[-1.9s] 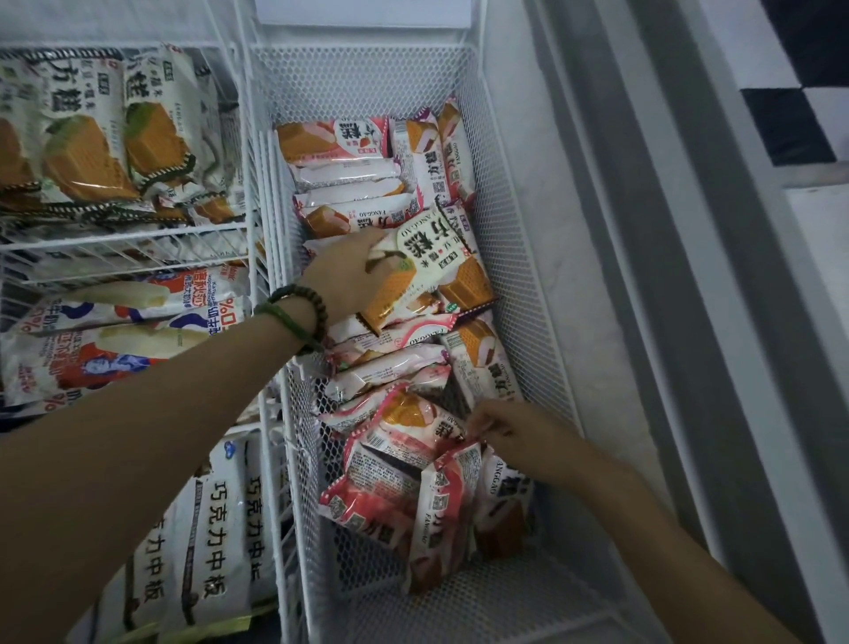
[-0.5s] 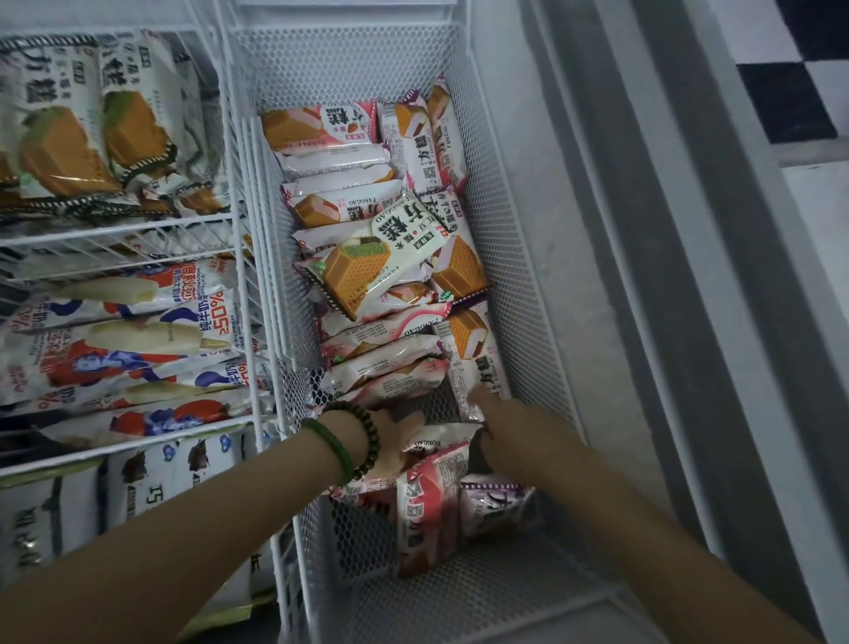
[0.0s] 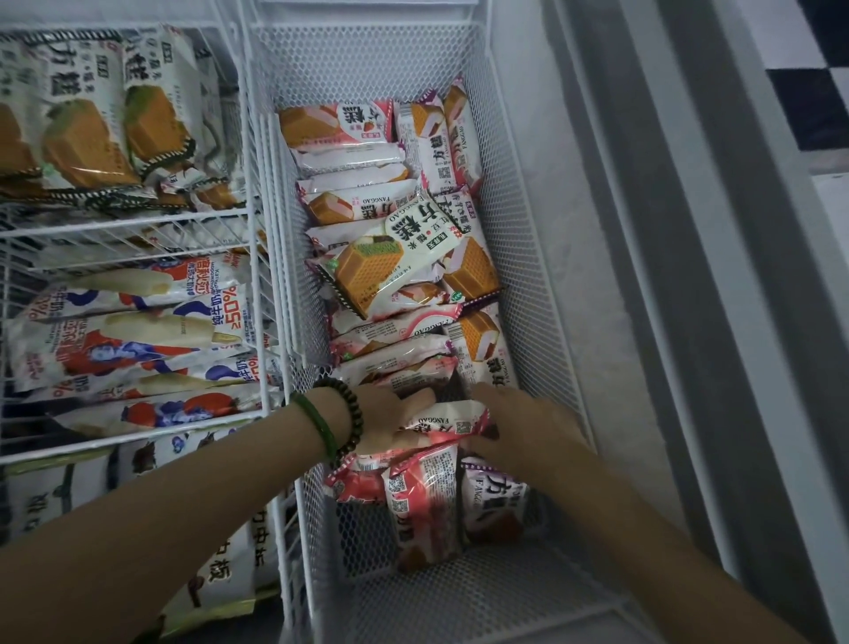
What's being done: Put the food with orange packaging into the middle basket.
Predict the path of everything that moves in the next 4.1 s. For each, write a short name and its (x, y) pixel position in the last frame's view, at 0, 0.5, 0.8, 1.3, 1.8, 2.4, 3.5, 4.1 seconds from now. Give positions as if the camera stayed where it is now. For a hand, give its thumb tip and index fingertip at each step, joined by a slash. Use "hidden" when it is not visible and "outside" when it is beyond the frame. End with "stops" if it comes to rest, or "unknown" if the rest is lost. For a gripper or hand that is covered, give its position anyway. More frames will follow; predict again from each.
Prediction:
pink and white wafer ice cream packet: (424, 428) (416, 433) (423, 428) (407, 415) (407, 409) (416, 413) (406, 414) (406, 414)
pink and white wafer ice cream packet: (363, 482) (363, 482) (363, 482) (363, 482) (363, 482) hidden (408, 444) (411, 436)
purple and white wafer ice cream packet: (494, 502) (494, 502) (494, 502) (494, 502) (494, 502) (497, 494) (488, 323) (491, 337)
left hand: (432, 435)/(431, 404) (383, 452)/(425, 399) (384, 441)/(433, 400) (383, 421)/(383, 400) (382, 408)/(377, 412) (398, 432)/(387, 432) (409, 447)/(410, 435) (413, 445)/(416, 425)
right hand: (456, 433)/(466, 389) (465, 444)/(453, 413) (485, 433)/(465, 395) (466, 405)/(451, 367) (458, 409)/(456, 376) (468, 486)/(523, 444) (472, 374)/(471, 288) (457, 471)/(466, 466)

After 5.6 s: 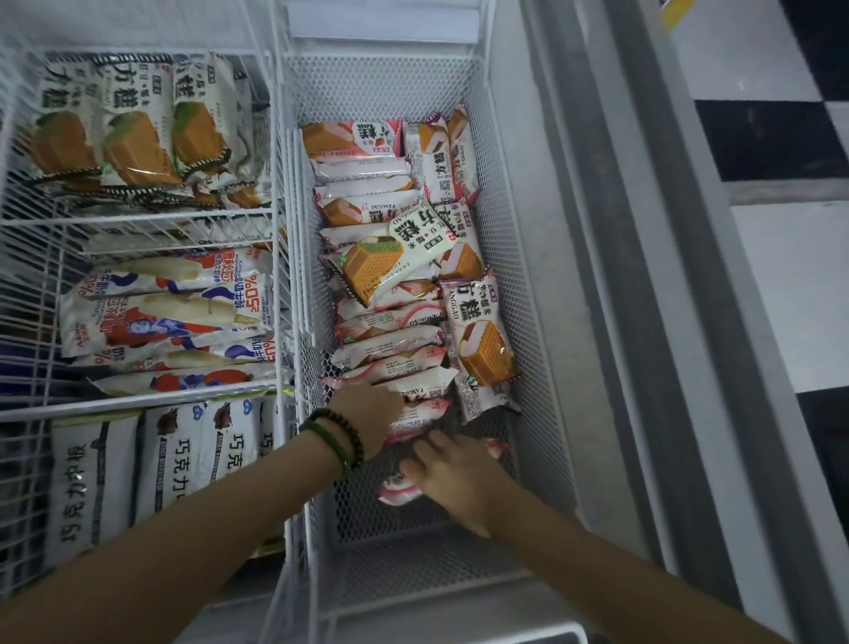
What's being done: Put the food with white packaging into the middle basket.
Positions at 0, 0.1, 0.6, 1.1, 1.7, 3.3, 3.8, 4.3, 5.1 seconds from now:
white and green wafer ice cream packet: (394, 254) (394, 254) (394, 254) (394, 254) (394, 254) (394, 254) (394, 254) (394, 254) (408, 241)
pink and white wafer ice cream packet: (402, 420) (404, 416) (402, 421) (382, 415) stops
pink and white wafer ice cream packet: (438, 474) (406, 466) (405, 463) (386, 448) (379, 451) (387, 444) stops
purple and white wafer ice cream packet: (479, 331) (479, 331) (479, 331) (479, 331) (479, 331) (400, 479) (402, 474) (404, 469) (390, 468)
left hand: (382, 412)/(389, 406) (381, 424)/(385, 411) (393, 454)/(384, 432) (367, 498)/(383, 474) (361, 503)/(364, 482) unknown
right hand: (438, 488)/(418, 473) (406, 482)/(398, 476) (448, 470)/(459, 427) (401, 460)/(413, 422) (410, 456)/(413, 393) (453, 467)/(421, 457) unknown

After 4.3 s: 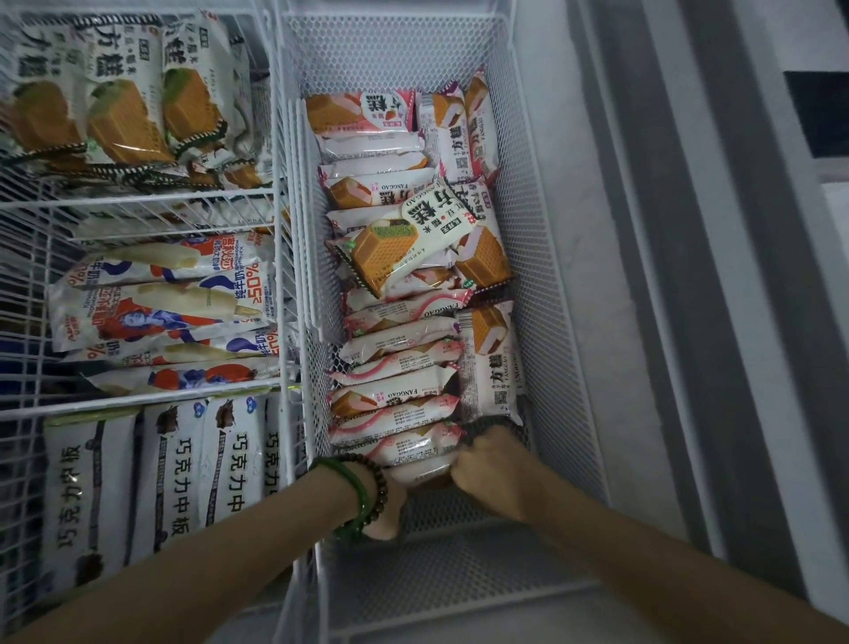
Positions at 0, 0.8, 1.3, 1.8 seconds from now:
white and green wafer ice cream packet: (406, 239) (423, 226) (428, 168) (164, 105)
left hand: (382, 511)/(377, 505) (419, 256)/(398, 175) (429, 213)/(392, 137) (28, 91)/(46, 67)
right hand: (477, 464)/(483, 471) (466, 241)/(462, 247) (427, 150)/(468, 144) (91, 57)/outside

